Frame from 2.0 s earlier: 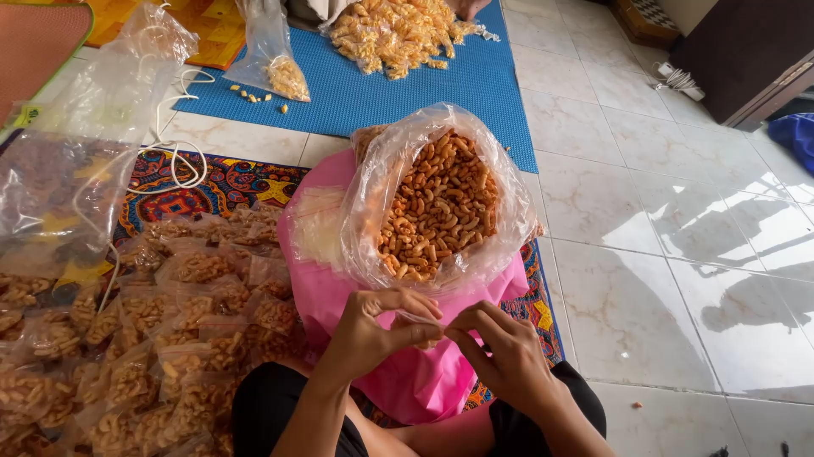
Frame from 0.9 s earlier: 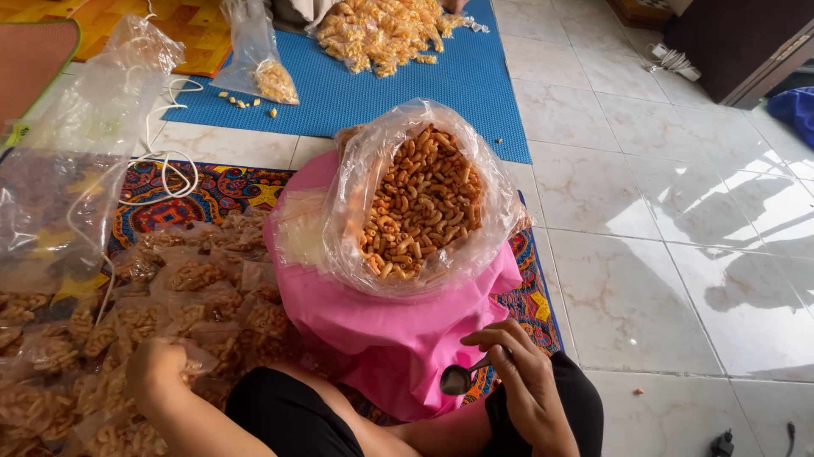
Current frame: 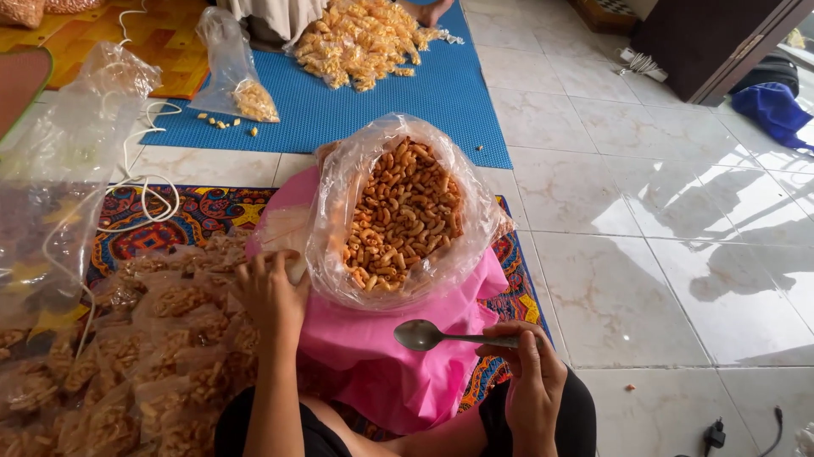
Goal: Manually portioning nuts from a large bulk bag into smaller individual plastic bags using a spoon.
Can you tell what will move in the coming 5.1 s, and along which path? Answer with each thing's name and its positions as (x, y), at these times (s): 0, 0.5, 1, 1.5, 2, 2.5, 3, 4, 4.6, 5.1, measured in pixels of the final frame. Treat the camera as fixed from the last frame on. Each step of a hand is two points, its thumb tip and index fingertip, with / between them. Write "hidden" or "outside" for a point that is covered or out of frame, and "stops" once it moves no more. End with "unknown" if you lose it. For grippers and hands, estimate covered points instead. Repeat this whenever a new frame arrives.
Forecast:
metal spoon: (454, 338) (448, 319) (474, 351) (497, 381) (495, 382) hidden hidden hidden hidden hidden
small clear zip bag: hidden (283, 254) (346, 278) (459, 339) (437, 348) (415, 318) (404, 322) (398, 338) (394, 333) (398, 369)
left hand: (311, 270)/(294, 260) (287, 263)/(281, 264) (332, 317)/(328, 299) (443, 368)/(441, 352) (408, 336)/(387, 295) (424, 364)/(423, 342) (410, 347)/(413, 350) (394, 342)/(394, 348) (403, 359)/(396, 364) (401, 365)/(414, 338)
right hand: (531, 335)/(501, 329) (535, 330)/(506, 319) (549, 331)/(517, 324) (492, 327)/(484, 329) (476, 348)/(478, 345) (429, 352)/(425, 337) (416, 359)/(423, 340) (418, 328)/(415, 318) (407, 336)/(408, 330) (401, 387)/(396, 355)

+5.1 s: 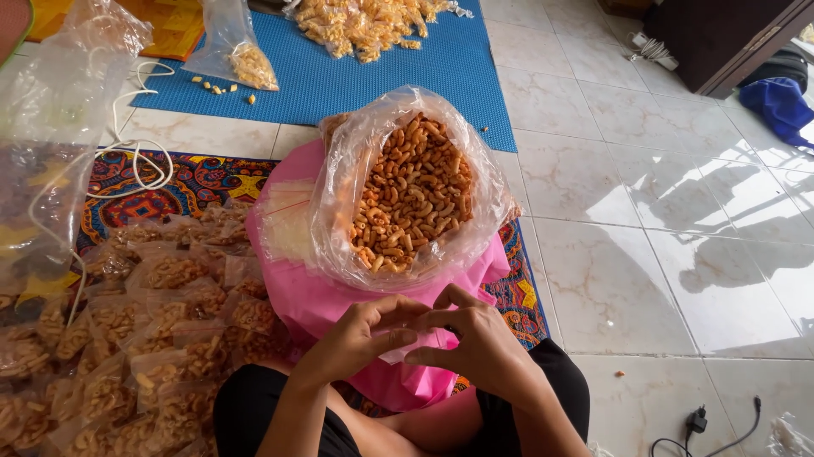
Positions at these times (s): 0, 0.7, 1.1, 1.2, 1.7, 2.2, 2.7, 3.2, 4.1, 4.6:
metal spoon: hidden (446, 209) (422, 233) (419, 232) (471, 187) (434, 169) (419, 215) (416, 228) (442, 189) (410, 199)
small clear zip bag: (413, 343) (374, 298) (364, 279) (364, 277) (377, 223) (371, 221) (327, 228) (317, 232) (350, 245) (363, 254)
left hand: (419, 339)/(431, 313) (374, 288)/(383, 269) (346, 274)/(359, 260) (350, 270)/(361, 255) (364, 197)/(374, 202) (352, 196)/(366, 197) (302, 209)/(320, 197) (293, 210)/(311, 192) (338, 228)/(351, 219) (344, 231)/(361, 224)
right hand: (415, 361)/(411, 329) (457, 196)/(437, 196) (455, 235)/(438, 234) (451, 230)/(433, 228) (543, 175)/(522, 174) (494, 144)/(467, 152) (492, 172)/(469, 188) (480, 187)/(462, 202) (513, 173)/(486, 174) (476, 172)/(445, 178)

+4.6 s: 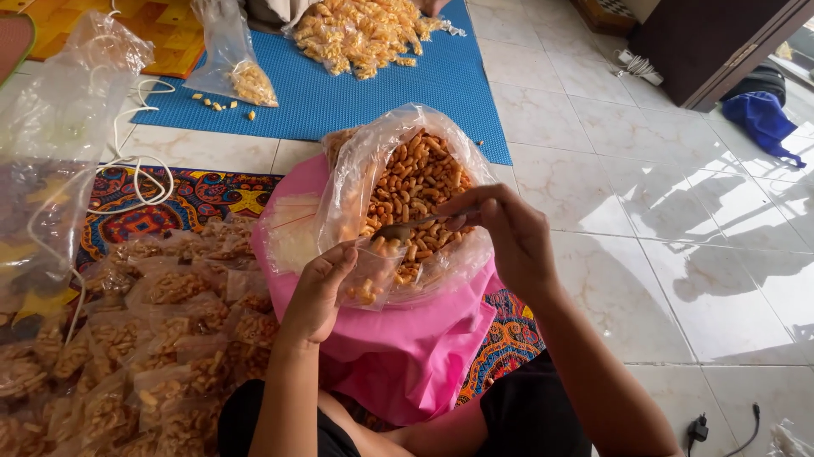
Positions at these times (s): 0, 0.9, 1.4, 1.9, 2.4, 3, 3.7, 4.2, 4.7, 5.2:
metal spoon: (421, 222) (440, 250) (418, 221) (434, 226) (431, 227) (416, 228) (426, 233) (421, 254) (419, 237) (438, 230)
small clear zip bag: (370, 273) (322, 262) (334, 265) (335, 264) (354, 272) (369, 278) (364, 277) (330, 269) (338, 269) (348, 273)
left hand: (351, 251)/(368, 243) (295, 236)/(318, 231) (310, 241)/(330, 249) (310, 243)/(326, 250) (340, 249)/(353, 244) (356, 253)/(371, 247) (352, 254)/(364, 245) (305, 248)/(323, 238) (319, 247)/(337, 240) (332, 251)/(346, 247)
right hand: (486, 195)/(454, 201) (508, 205)/(486, 221) (478, 207)/(461, 214) (483, 210)/(459, 218) (504, 217)/(481, 217) (486, 195)/(452, 199) (515, 202)/(476, 204) (474, 220)/(456, 231) (484, 217)/(464, 227) (504, 216)/(482, 220)

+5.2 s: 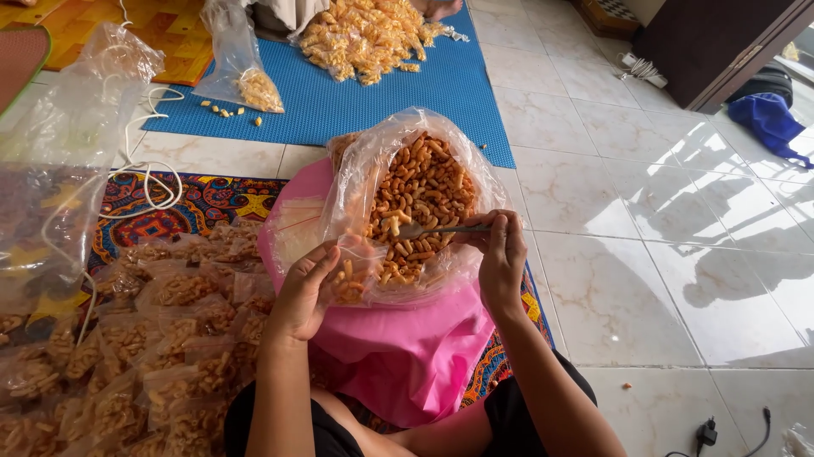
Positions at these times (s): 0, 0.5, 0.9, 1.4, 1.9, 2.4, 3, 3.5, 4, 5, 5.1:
metal spoon: (440, 230) (443, 221) (425, 220) (414, 240) (429, 236) (433, 246) (433, 234) (431, 241) (417, 224) (408, 246) (414, 238)
small clear zip bag: (352, 273) (365, 277) (366, 278) (366, 279) (365, 282) (342, 277) (352, 275) (354, 274) (358, 277) (374, 286) (374, 285)
left hand: (337, 252)/(350, 247) (346, 255)/(358, 250) (348, 254)/(361, 249) (354, 253)/(367, 249) (351, 257)/(364, 251) (326, 250)/(342, 243) (332, 252)/(349, 246) (333, 253)/(349, 245) (336, 256)/(351, 250) (358, 261)/(371, 253) (355, 261)/(368, 253)
right hand: (505, 215)/(483, 220) (516, 197)/(492, 202) (495, 204)/(465, 205) (483, 219)/(455, 222) (507, 216)/(476, 218) (487, 220)/(468, 231) (501, 217)/(480, 226) (473, 231)/(452, 239) (452, 228)/(437, 231) (466, 221)/(437, 227) (473, 222)/(444, 221)

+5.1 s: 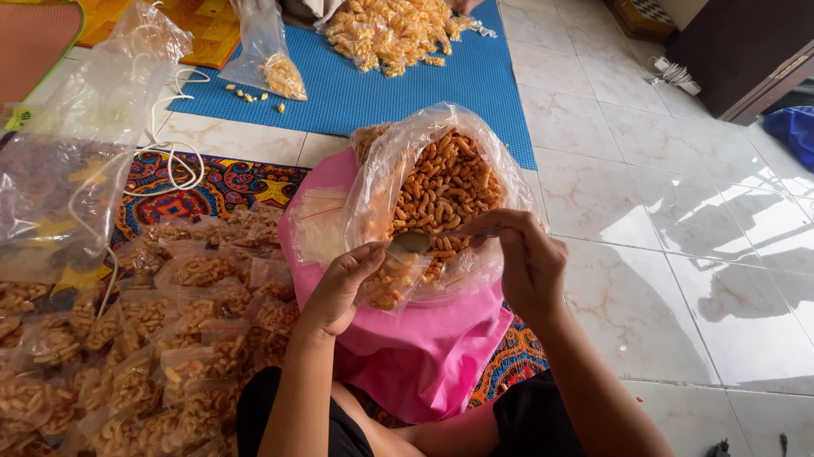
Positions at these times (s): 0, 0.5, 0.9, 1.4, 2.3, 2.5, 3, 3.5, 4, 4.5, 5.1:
metal spoon: (443, 235) (433, 249) (471, 244) (444, 236) (492, 227) (484, 226) (467, 227) (454, 236) (464, 235) (479, 232) (442, 225)
left hand: (376, 254)/(389, 246) (380, 256)/(394, 249) (363, 251)/(375, 245) (357, 256)/(368, 250) (384, 258)/(394, 252) (387, 255)/(399, 251) (386, 253)/(399, 248) (387, 258)/(401, 252) (384, 255)/(398, 250) (366, 249)/(378, 244) (366, 250)/(385, 247)
right hand: (505, 222)/(474, 219) (493, 223)/(462, 232) (527, 219)/(502, 233) (483, 240)/(469, 245) (570, 203)/(543, 205) (565, 195)/(536, 199) (537, 190)/(505, 197) (517, 204)/(488, 214) (551, 207)/(512, 214) (528, 221)/(506, 229) (493, 225)/(474, 226)

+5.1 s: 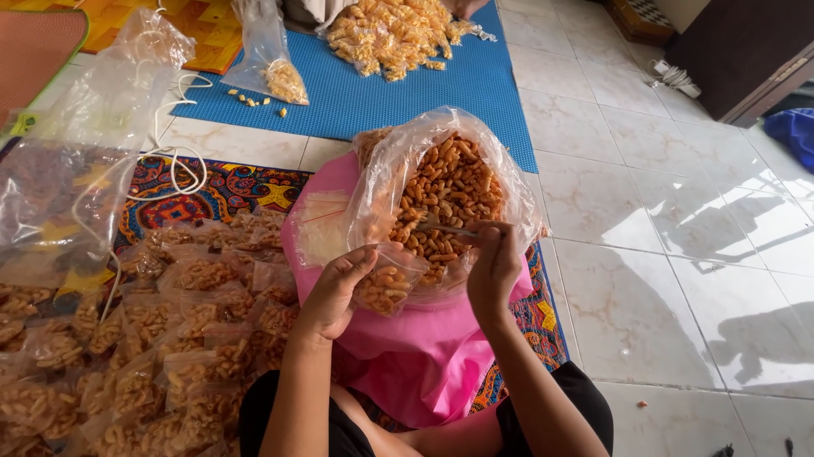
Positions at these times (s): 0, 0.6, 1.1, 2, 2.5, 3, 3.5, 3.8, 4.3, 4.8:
metal spoon: (446, 228) (470, 235) (471, 211) (472, 201) (485, 199) (480, 215) (538, 231) (533, 283) (526, 355) (552, 405)
small clear zip bag: (388, 281) (393, 280) (409, 268) (420, 253) (419, 254) (421, 261) (428, 271) (444, 290) (461, 318) (480, 375)
left hand: (371, 254)/(389, 251) (381, 255)/(395, 247) (393, 241)/(406, 233) (401, 225)/(413, 217) (403, 230)/(415, 222) (407, 235)/(419, 224) (419, 256)/(430, 237) (438, 270)/(449, 256) (476, 306)/(473, 281) (493, 369)/(486, 352)
right hand: (497, 229)/(479, 230) (556, 216)/(528, 221) (553, 185)/(520, 189) (552, 172)/(521, 180) (578, 171)/(543, 179) (570, 184)/(536, 193) (676, 226)/(643, 227) (466, 290)/(469, 268) (486, 303)/(482, 298) (502, 358)/(501, 359)

